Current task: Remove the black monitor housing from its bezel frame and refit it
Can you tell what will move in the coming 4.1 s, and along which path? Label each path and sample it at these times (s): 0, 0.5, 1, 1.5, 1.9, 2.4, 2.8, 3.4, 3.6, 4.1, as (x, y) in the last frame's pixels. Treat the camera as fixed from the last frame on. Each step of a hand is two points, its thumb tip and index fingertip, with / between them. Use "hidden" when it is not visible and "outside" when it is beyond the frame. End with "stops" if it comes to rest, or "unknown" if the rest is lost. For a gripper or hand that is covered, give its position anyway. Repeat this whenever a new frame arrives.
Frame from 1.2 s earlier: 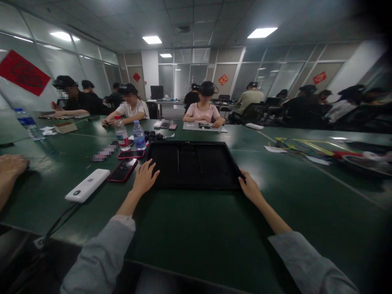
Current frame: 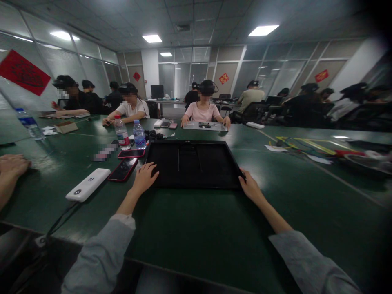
left hand: (158, 172)/(158, 165) (154, 169)/(155, 162) (146, 167)/(141, 160) (146, 167)/(143, 164) stops

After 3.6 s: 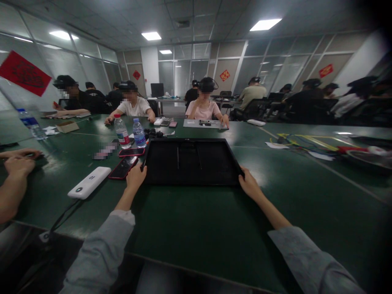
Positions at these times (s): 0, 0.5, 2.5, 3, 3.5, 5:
black monitor housing: (190, 162) (190, 162) hidden hidden (308, 173) (308, 173)

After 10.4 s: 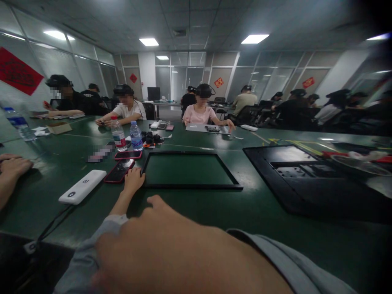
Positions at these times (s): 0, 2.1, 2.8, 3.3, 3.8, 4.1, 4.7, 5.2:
black monitor housing: (306, 176) hidden hidden (195, 166) stops
black rectangular bezel frame: (187, 170) (188, 169) (200, 154) (202, 135) (198, 158) (195, 158) (194, 164) (193, 164)
left hand: (143, 173)/(142, 169) (159, 187)/(154, 182) (158, 173)/(153, 172) (155, 169)/(150, 167) (162, 177)/(157, 172) (159, 177)/(155, 172) (161, 180)/(158, 174) (150, 167)/(145, 162)

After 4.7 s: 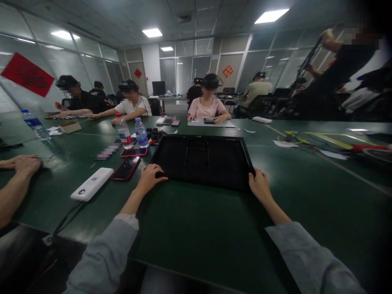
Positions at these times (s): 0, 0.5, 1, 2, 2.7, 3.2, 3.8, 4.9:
black monitor housing: (200, 163) (200, 162) (193, 163) stops
black rectangular bezel frame: (201, 162) (200, 161) (193, 162) stops
left hand: (167, 178)/(164, 172) (156, 165)/(151, 160) (148, 166)/(147, 168) (150, 166)/(147, 165) (150, 166)/(147, 166) (150, 166)/(147, 165) (157, 169)/(150, 158) (161, 170)/(161, 165)
right hand: (249, 173)/(249, 167) (249, 174)/(250, 166) (245, 175)/(243, 164) (245, 174)/(244, 164) (245, 174)/(244, 164) (245, 174)/(244, 164) (243, 173)/(243, 165) (231, 175)/(227, 169)

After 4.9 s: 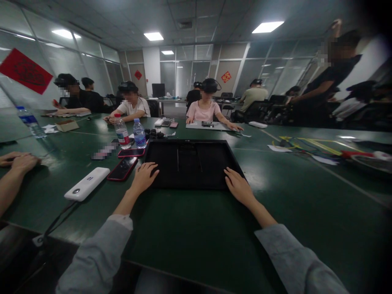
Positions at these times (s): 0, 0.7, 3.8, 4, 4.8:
black monitor housing: (189, 164) (190, 164) (320, 182) stops
black rectangular bezel frame: (189, 163) (190, 163) hidden (247, 151) (191, 168)
left hand: (158, 171)/(158, 165) (146, 165)/(143, 159) (147, 166)/(149, 164) (147, 164)/(146, 160) (147, 166)/(147, 165)

